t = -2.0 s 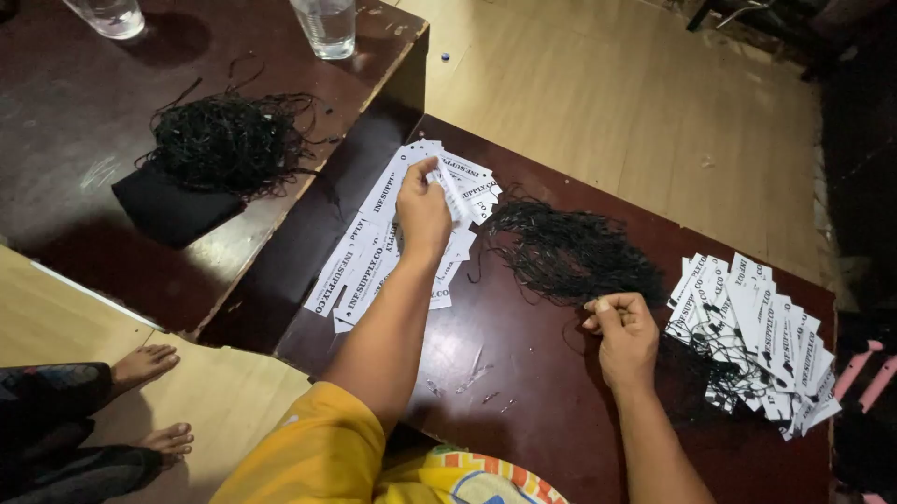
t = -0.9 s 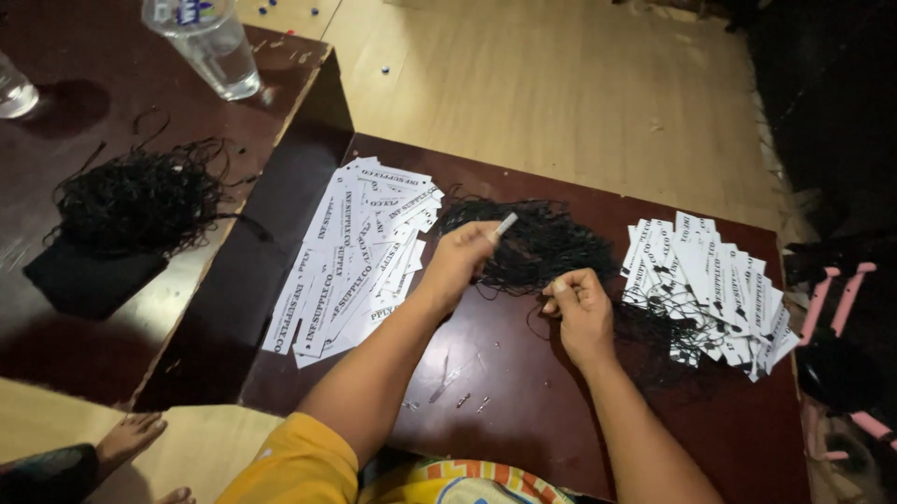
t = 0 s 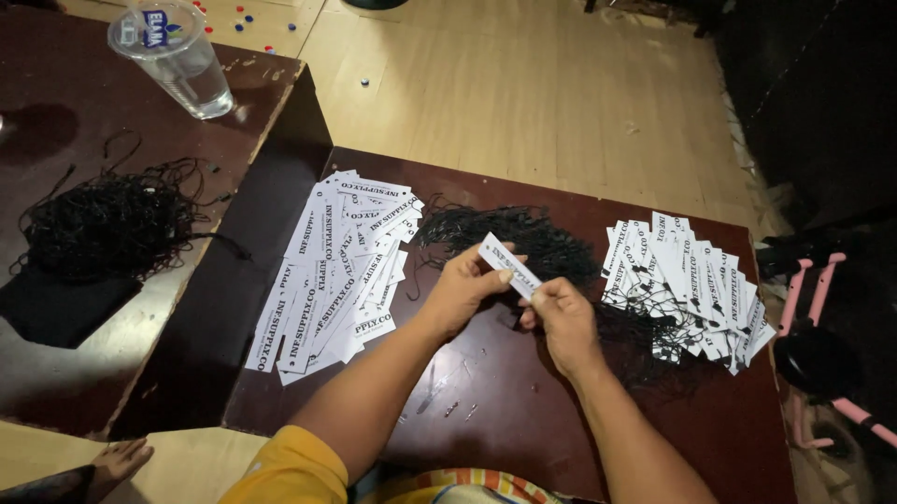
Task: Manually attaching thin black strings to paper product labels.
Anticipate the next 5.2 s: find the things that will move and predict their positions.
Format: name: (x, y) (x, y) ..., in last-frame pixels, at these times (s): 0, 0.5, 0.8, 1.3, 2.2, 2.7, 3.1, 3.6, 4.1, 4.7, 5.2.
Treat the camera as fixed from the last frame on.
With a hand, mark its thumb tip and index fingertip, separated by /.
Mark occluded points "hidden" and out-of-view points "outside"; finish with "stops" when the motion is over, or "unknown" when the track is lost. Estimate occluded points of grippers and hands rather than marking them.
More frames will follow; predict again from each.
white printed paper label: (510, 266) (511, 298) (517, 311) (503, 331) (544, 266) (588, 253) (607, 264) (577, 261) (584, 258) (732, 295) hidden
thin black string: (520, 319) (532, 310) (539, 309) (525, 318) (537, 329) (559, 319) (551, 317) (552, 328) (564, 324) hidden hidden
left hand: (516, 275)/(513, 244) (519, 285)/(527, 268) (527, 301)/(538, 282) (519, 298)/(522, 299) (474, 249)/(473, 255) (492, 265)/(483, 265) (501, 303)/(488, 301) (517, 291)/(517, 261) (514, 297)/(510, 289) (481, 259)/(486, 258) (492, 266)/(494, 250)
right hand: (533, 296)/(534, 294) (550, 286)/(550, 292) (545, 288)/(545, 296) (530, 301)/(529, 304) (543, 294)/(543, 299) (575, 285)/(575, 286) (583, 281)/(580, 282) (561, 291)/(568, 283) (582, 284)/(581, 285) (725, 315)/(720, 293) (607, 286)/(606, 274)

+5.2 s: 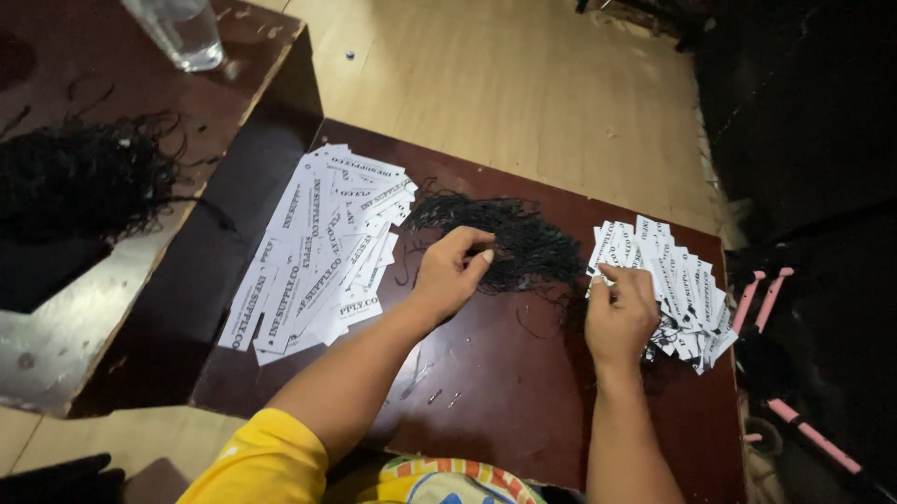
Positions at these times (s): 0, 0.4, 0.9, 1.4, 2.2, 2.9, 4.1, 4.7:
left hand: (490, 252)/(493, 237) (504, 273)/(508, 263) (505, 284)/(505, 273) (508, 293)/(509, 279) (517, 293)/(538, 259) (506, 273)/(509, 268) (499, 258)/(497, 257) (525, 296)/(531, 278)
right hand: (599, 281)/(599, 269) (533, 287)/(529, 280) (533, 285)/(534, 285) (546, 286)/(541, 280) (536, 293)/(528, 281) (550, 279)/(547, 273) (544, 280)/(544, 282) (534, 284)/(534, 284)

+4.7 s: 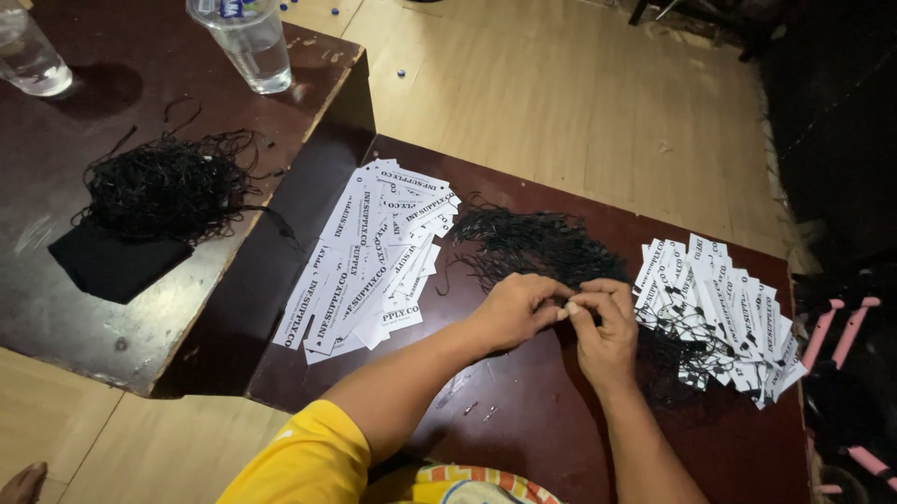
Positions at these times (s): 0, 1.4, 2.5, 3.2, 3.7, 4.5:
thin black string: hidden hidden hidden (552, 330) (543, 340) (525, 319)
left hand: (565, 313)/(572, 295) (574, 331)/(589, 303) (541, 284)/(545, 276) (562, 310)/(566, 300) (563, 309)/(576, 291) (527, 253)/(519, 268)
right hand: (575, 301)/(574, 302) (566, 305)/(564, 301) (590, 330)/(574, 317) (567, 323)/(569, 307) (558, 321)/(555, 325) (539, 356)/(519, 356)

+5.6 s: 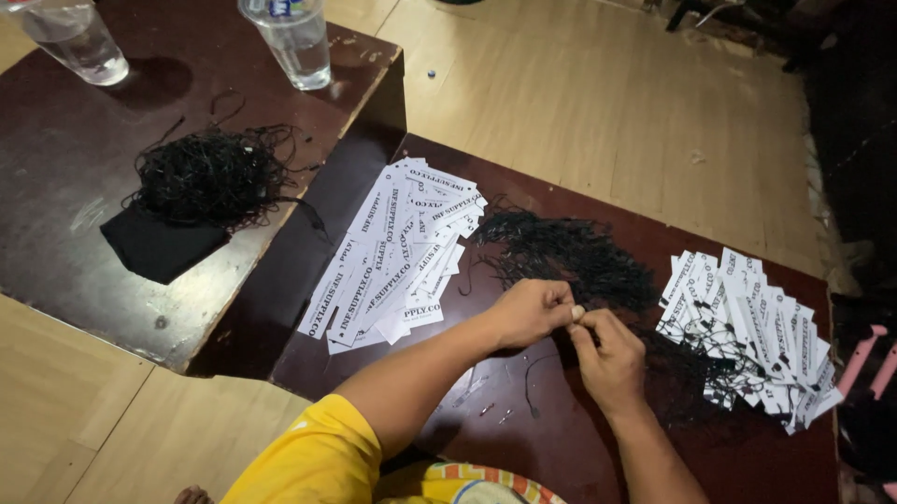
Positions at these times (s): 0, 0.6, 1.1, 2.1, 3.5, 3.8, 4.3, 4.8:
white printed paper label: hidden hidden hidden (463, 220) (544, 291) (553, 319) (561, 320) (546, 343)
left hand: (576, 314)/(569, 318) (443, 213)/(427, 210) (430, 222)/(422, 212) (459, 236)/(467, 218) (560, 295)/(557, 278) (572, 303)/(580, 293) (576, 312)/(583, 302) (572, 308)/(580, 314)
right hand: (574, 325)/(574, 329) (564, 324)/(556, 327) (565, 326)/(556, 328) (570, 319)/(560, 325) (587, 315)/(579, 315) (592, 312)/(590, 310) (592, 312)/(586, 314) (584, 320)/(582, 320)

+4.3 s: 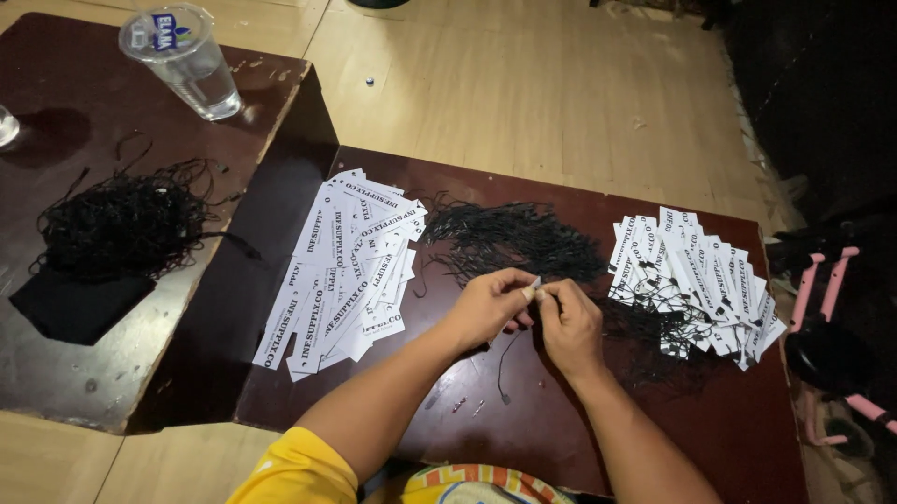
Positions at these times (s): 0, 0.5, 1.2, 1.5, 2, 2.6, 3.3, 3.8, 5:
white printed paper label: (517, 304) (507, 328) (508, 327) (508, 325) (572, 253) (625, 242) (748, 251) (742, 279) hidden
thin black string: (503, 358) (499, 365) (499, 359) (496, 363) (554, 343) (582, 330) hidden hidden hidden
left hand: (529, 294)/(536, 283) (525, 290)/(535, 294) (528, 295)/(528, 301) (517, 290)/(522, 299) (467, 242)/(466, 248) (533, 338)/(536, 334) (478, 251)/(477, 245) (482, 248)/(484, 246) (518, 304)/(538, 275)
right hand: (545, 291)/(539, 293) (539, 300)/(537, 300) (535, 305)/(540, 292) (536, 310)/(536, 307) (568, 285)/(563, 290) (617, 272)/(615, 280) (738, 283)/(757, 263) (722, 299)/(720, 279) (534, 304)/(536, 307)

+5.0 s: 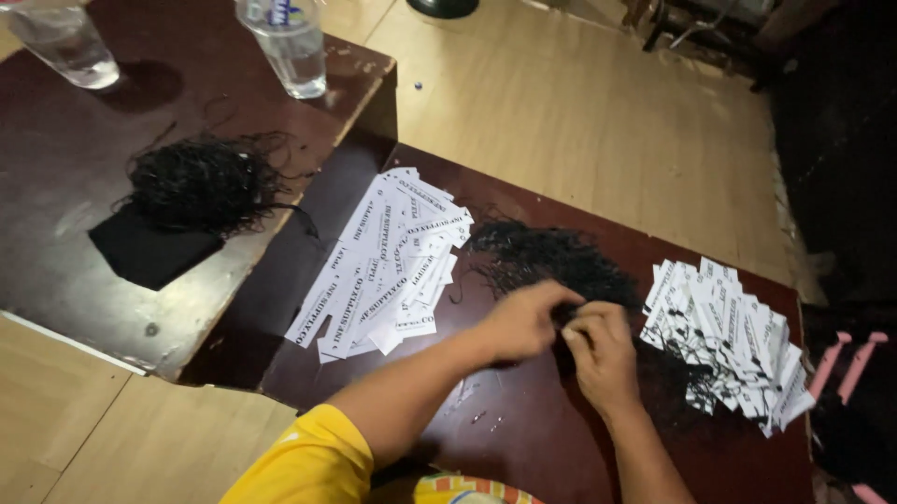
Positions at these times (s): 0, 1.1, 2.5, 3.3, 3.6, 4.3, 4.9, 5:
white printed paper label: hidden hidden hidden hidden hidden (456, 227) (552, 295) (551, 286)
thin black string: hidden (585, 344) (539, 368) (537, 369) (539, 368) (540, 369) (555, 379) (557, 381)
left hand: (554, 325)/(579, 299) (532, 273)/(534, 273) (559, 317)/(564, 311) (449, 234)/(437, 220) (429, 237)/(416, 227) (456, 250)/(444, 256) (524, 297)/(531, 280) (526, 297)/(528, 282)
right hand: (570, 328)/(571, 332) (675, 316)/(687, 306) (566, 329)/(562, 332) (569, 322)/(563, 327) (568, 324)/(564, 327) (568, 322)/(565, 327) (593, 314)/(590, 320) (595, 313)/(594, 315)

